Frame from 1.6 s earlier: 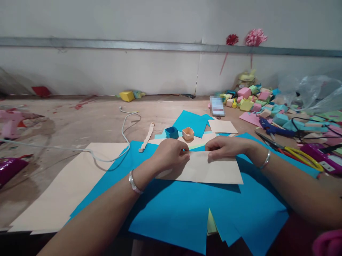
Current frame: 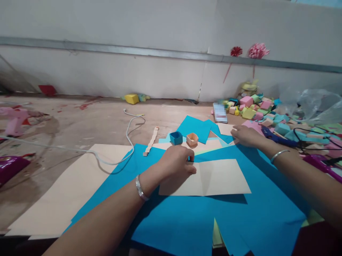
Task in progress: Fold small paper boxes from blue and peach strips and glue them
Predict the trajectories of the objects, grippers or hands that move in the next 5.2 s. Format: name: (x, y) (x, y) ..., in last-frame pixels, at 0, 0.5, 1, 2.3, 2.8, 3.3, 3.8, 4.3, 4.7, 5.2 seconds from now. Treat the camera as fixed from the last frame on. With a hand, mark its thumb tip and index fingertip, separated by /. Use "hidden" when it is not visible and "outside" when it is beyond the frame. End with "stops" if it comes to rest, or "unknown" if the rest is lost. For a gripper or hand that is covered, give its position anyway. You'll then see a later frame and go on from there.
large creased peach paper sheet: (204, 178) (203, 178) (204, 178) (248, 134) stops
blue paper strip: (213, 127) (214, 127) (224, 120) hidden (202, 150) (199, 172) (196, 167) stops
left hand: (193, 171)/(190, 165) (193, 170)/(190, 165) (194, 171)/(191, 167) (175, 126)/(177, 123) (199, 148)/(199, 146) (189, 177)/(188, 177) (186, 176)/(184, 173) (191, 181)/(183, 165) (192, 185)/(184, 174) (192, 177)/(186, 176)
right hand: (234, 139)/(233, 139) (224, 138)/(222, 140) (234, 119)/(233, 119) unknown

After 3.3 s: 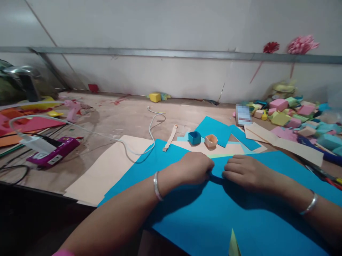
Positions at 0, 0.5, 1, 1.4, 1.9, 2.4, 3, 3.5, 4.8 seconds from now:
blue paper strip: (217, 174) (213, 169) (213, 170) (216, 172) (215, 170) (216, 166) (215, 162) (215, 164) (218, 159)
left hand: (206, 178)/(205, 177) (203, 176)/(201, 173) (208, 182)/(200, 165) (209, 186)/(201, 173) (210, 178)/(203, 176) (211, 171)/(205, 173) (205, 162)/(204, 163) (204, 163)/(202, 168) (214, 164)/(206, 169)
right hand: (228, 175)/(230, 181) (224, 171)/(227, 174) (223, 177)/(226, 172) (227, 176)/(233, 179) (226, 174)/(223, 171) (227, 165)/(227, 170) (231, 158)/(230, 164) (231, 160)/(231, 168) (235, 156)/(232, 162)

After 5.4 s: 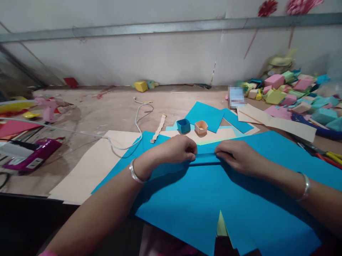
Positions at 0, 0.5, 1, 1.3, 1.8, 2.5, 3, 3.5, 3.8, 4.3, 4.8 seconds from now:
blue paper strip: (206, 156) (208, 156) (209, 156) (208, 157) (213, 158) (209, 157) (203, 158) (203, 158) (207, 156) (211, 157) (216, 152)
left hand: (194, 159)/(193, 160) (191, 159)/(196, 162) (190, 156)/(210, 165) (191, 158)/(207, 164) (193, 158)/(204, 164) (191, 157)/(206, 164) (178, 162)/(187, 169) (191, 160)/(177, 156) (202, 163)/(199, 158) (207, 158)/(199, 163) (209, 166)/(211, 142)
right hand: (218, 153)/(217, 158) (218, 154)/(222, 155) (218, 153)/(222, 155) (218, 155)/(216, 158) (232, 163)/(226, 164) (222, 161)/(211, 164) (222, 162)/(212, 164) (222, 163)/(213, 162) (223, 160)/(215, 159) (219, 156)/(224, 163) (224, 149)/(230, 157)

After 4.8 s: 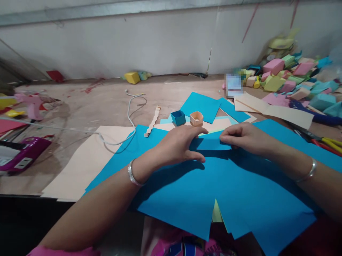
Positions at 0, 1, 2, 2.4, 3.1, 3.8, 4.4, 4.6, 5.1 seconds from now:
blue paper strip: (211, 144) (201, 130) (205, 142) (205, 148) (206, 148) (202, 153) (200, 161) (199, 160) (201, 156)
left hand: (204, 157)/(205, 134) (208, 129)/(206, 124) (214, 140)/(212, 153) (215, 148)/(213, 159) (213, 155)/(208, 154) (210, 154)/(205, 159) (219, 155)/(209, 162) (216, 160)/(211, 163) (213, 160)/(212, 162)
right hand: (219, 140)/(225, 147) (208, 154)/(212, 152) (217, 143)/(216, 143) (215, 149)/(216, 149) (214, 147)/(219, 148) (213, 149)/(217, 141) (214, 147)/(217, 144) stops

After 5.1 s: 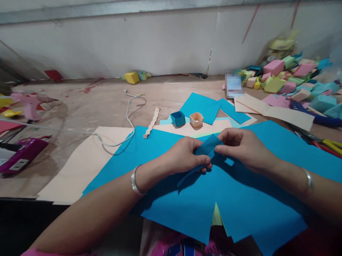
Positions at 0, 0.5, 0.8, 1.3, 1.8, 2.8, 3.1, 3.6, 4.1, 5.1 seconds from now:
blue paper strip: (201, 158) (201, 156) (198, 171) (199, 169) (203, 161) (199, 162) (198, 159) stops
left hand: (214, 163)/(212, 164) (213, 162)/(214, 163) (220, 163)/(213, 166) (216, 165)/(211, 171) (211, 171)/(206, 175) (197, 183)/(192, 184) (183, 181)/(189, 175) (182, 173)/(182, 178) (183, 171)/(178, 181) (193, 177)/(197, 169)
right hand: (214, 150)/(221, 145) (214, 149)/(214, 140) (214, 154)/(219, 150) (214, 152)/(221, 148) (218, 157)/(220, 151) (219, 156)/(220, 160) (217, 157)/(219, 161) (214, 160)/(217, 162) (214, 160)/(219, 163) (215, 161)/(222, 165)

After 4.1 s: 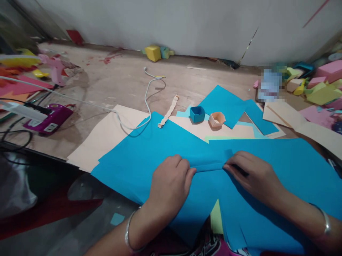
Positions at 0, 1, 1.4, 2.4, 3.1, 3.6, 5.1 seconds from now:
blue paper strip: (207, 161) (207, 160) (207, 160) (217, 152) (213, 167) (206, 168) (210, 169)
left hand: (192, 169)/(185, 176) (201, 178)/(206, 170) (205, 183)/(211, 167) (219, 179)/(224, 177) (203, 168)/(203, 161) (197, 182)/(192, 175) (194, 172)/(193, 173)
right hand: (226, 166)/(230, 171) (226, 167)/(232, 172) (227, 166)/(234, 172) (240, 171)/(236, 169) (235, 172)/(230, 174) (225, 176)/(223, 176) (224, 174)/(232, 176)

